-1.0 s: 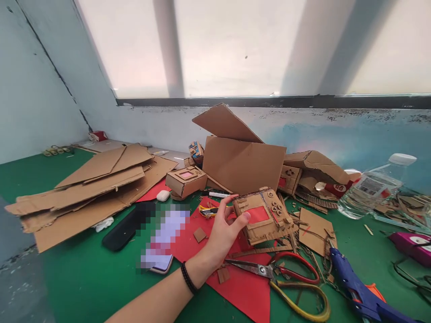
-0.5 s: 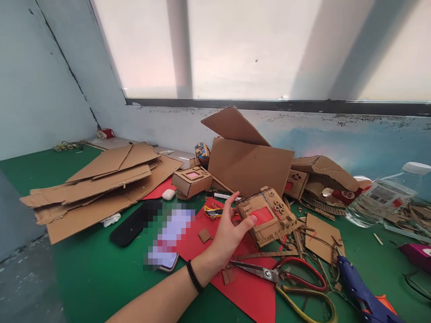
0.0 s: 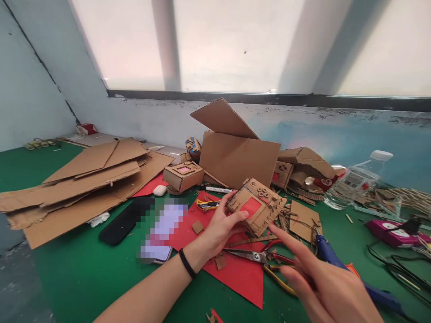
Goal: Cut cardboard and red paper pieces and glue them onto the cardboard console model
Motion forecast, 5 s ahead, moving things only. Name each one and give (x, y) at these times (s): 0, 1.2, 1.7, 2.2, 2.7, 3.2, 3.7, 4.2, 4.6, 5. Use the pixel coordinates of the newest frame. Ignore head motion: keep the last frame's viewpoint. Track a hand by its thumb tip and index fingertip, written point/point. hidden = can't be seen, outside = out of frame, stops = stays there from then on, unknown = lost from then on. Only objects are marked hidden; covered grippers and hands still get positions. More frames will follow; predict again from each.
cardboard console model with red screen: (256, 206) (260, 215) (250, 202) (247, 201) (246, 199) (249, 201) stops
blue hot glue gun: (331, 257) (331, 257) (331, 257) (338, 244) (318, 218) (341, 215) (333, 224) (309, 236) stops
left hand: (249, 212)/(238, 193) (258, 218)/(246, 196) (240, 198)/(234, 192) (242, 204)/(231, 187) (242, 200)/(238, 192) (246, 201)/(241, 193) (247, 203)/(238, 193) (249, 203)/(236, 192) stops
right hand: (288, 270)/(273, 230) (276, 233)/(262, 212) (349, 260)/(335, 249) (348, 253)/(338, 242) (310, 232)/(312, 223) (314, 219)/(312, 222) (299, 227)/(299, 235) (281, 238)/(289, 250) (280, 239)/(285, 247) (280, 240)/(291, 254)

